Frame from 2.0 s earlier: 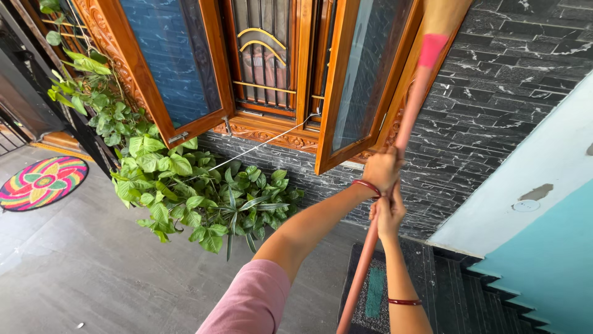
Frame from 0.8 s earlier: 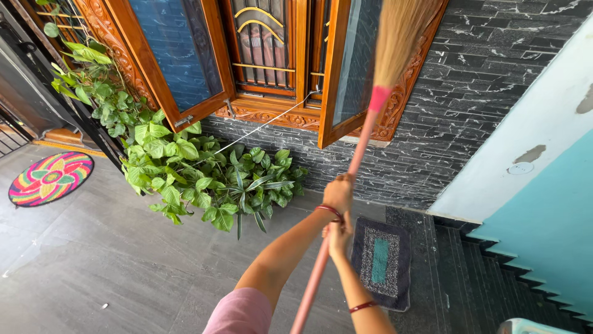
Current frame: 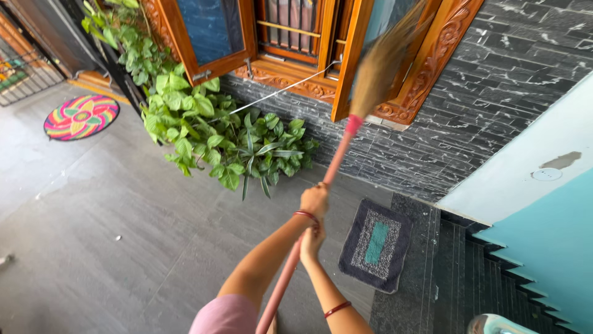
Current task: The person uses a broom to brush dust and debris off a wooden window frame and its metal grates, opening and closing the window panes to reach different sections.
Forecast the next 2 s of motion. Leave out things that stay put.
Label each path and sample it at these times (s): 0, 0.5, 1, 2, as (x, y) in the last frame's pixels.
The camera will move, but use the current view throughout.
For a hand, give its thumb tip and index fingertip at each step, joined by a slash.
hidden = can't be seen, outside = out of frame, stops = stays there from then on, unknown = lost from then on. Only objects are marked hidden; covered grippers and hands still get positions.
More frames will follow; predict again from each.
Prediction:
grass broom with pink handle: (340, 156) (340, 142) (324, 207) (315, 157)
left hand: (321, 197)/(320, 185) (322, 199)/(316, 183) (301, 236)/(304, 232) (278, 215)/(277, 199)
right hand: (309, 223)/(313, 210) (301, 229)/(304, 218) (282, 247)/(283, 240) (250, 239)/(260, 229)

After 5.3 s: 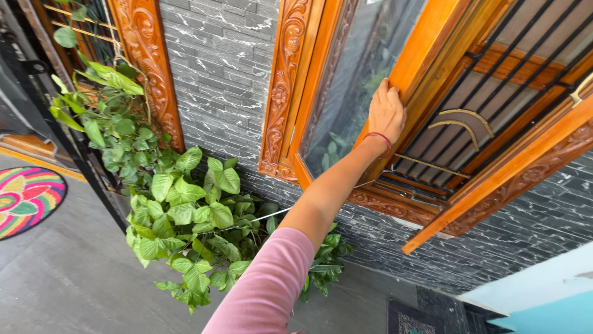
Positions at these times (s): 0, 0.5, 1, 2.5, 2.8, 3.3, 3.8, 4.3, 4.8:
grass broom with pink handle: hidden hidden outside (353, 155) (437, 156) (442, 106) (493, 136) (406, 136) (345, 157)
wood-framed glass window pane with metal latch: (359, 79) (350, 103) stops
left hand: (402, 107)/(395, 89) (456, 175)/(448, 148) (537, 188)/(522, 158) (378, 221)/(357, 181) (431, 217)/(430, 161) (472, 42)/(463, 41) (525, 79)/(509, 67) (414, 208)/(411, 178) (368, 230)/(364, 226)

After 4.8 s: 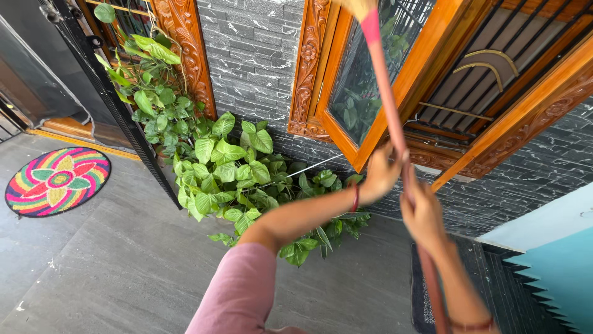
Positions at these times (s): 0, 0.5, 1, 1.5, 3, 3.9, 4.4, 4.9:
grass broom with pink handle: (385, 88) (393, 90) (360, 140) (335, 197) (402, 196) (348, 197) (359, 156) (323, 206)
left hand: (407, 153)/(402, 152) (403, 151)/(397, 146) (378, 213)/(373, 201) (363, 242)/(358, 247) (417, 284)/(418, 286) (367, 246)/(367, 252) (370, 228)/(368, 221) (347, 250)/(344, 254)
right hand: (402, 195)/(412, 163) (396, 190)/(408, 163) (376, 247)/(385, 224) (366, 279)/(368, 254) (415, 321)/(421, 295) (367, 283)/(369, 257) (367, 264)/(372, 241) (348, 282)/(347, 257)

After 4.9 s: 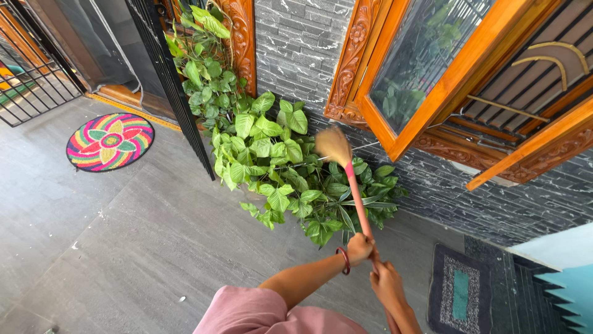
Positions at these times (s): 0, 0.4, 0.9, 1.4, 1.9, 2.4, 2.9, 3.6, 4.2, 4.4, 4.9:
grass broom with pink handle: (356, 193) (420, 109) (363, 189) outside outside outside outside (397, 173) (404, 149) (366, 163) (333, 84)
left hand: (375, 239)/(371, 243) (419, 200)/(415, 184) (387, 251)/(379, 248) (546, 107)/(559, 59) (560, 101)/(579, 59) (557, 15)/(557, 8) outside (425, 245)/(424, 238) (412, 253)/(415, 230) (395, 248)/(398, 239) (359, 186)/(349, 166)
right hand: (373, 270)/(375, 245) (406, 231)/(420, 210) (386, 285)/(390, 260) (512, 130)/(555, 108) (545, 124)/(586, 95) (558, 40)/outside outside (426, 257)/(426, 232) (416, 249)/(422, 224) (392, 237)/(389, 216) (351, 177)/(354, 156)

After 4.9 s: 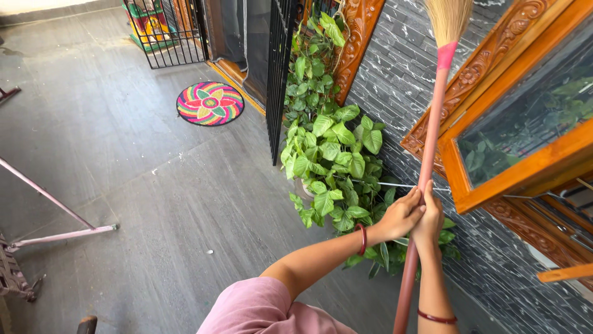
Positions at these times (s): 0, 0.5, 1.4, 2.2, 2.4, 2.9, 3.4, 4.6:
grass broom with pink handle: (436, 107) (392, 108) (451, 72) outside outside outside outside outside
wood-framed glass window pane with metal latch: (537, 102) (537, 102) (537, 102) (537, 102) (537, 102) (567, 85) (563, 99) (460, 48)
left hand: (424, 209)/(420, 188) (393, 197)/(390, 179) (415, 204)/(418, 176) (509, 291)/(530, 263) (508, 255)/(518, 242) (580, 143)/(578, 110) outside (421, 42)/(419, 27)
right hand: (418, 198)/(430, 180) (389, 188)/(396, 169) (419, 185)/(432, 168) (525, 264)/(559, 263) (525, 277)/(577, 279) (540, 314)/(592, 321) (524, 309)/(564, 310) (481, 254)/(513, 250)

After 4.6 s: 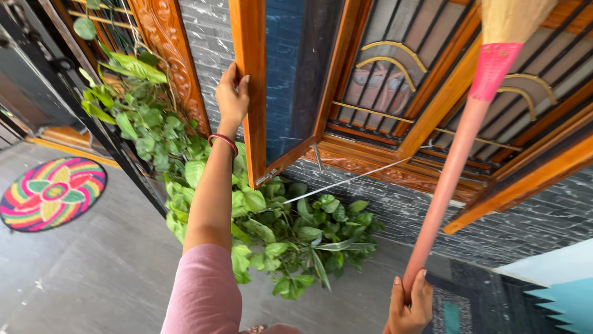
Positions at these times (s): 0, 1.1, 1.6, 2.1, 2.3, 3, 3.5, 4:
grass broom with pink handle: (465, 139) (489, 146) (391, 75) (318, 265) (354, 278) (403, 244) (273, 100) (252, 63)
wood-framed glass window pane with metal latch: (287, 70) (293, 53) (284, 66) stops
left hand: (246, 77)/(235, 61) (229, 50)/(218, 38) (225, 140)/(209, 125) (172, 187)/(156, 176) (172, 192)/(156, 181) (110, 151)/(83, 137) (59, 74)/(16, 58) (63, 53)/(34, 40)
right hand: (399, 279)/(422, 269) (380, 275)/(395, 265) (374, 194)/(395, 167) (382, 301)/(388, 275) (388, 300)/(395, 277) (336, 270)/(341, 258) (264, 244)/(269, 238) (242, 199)/(253, 190)

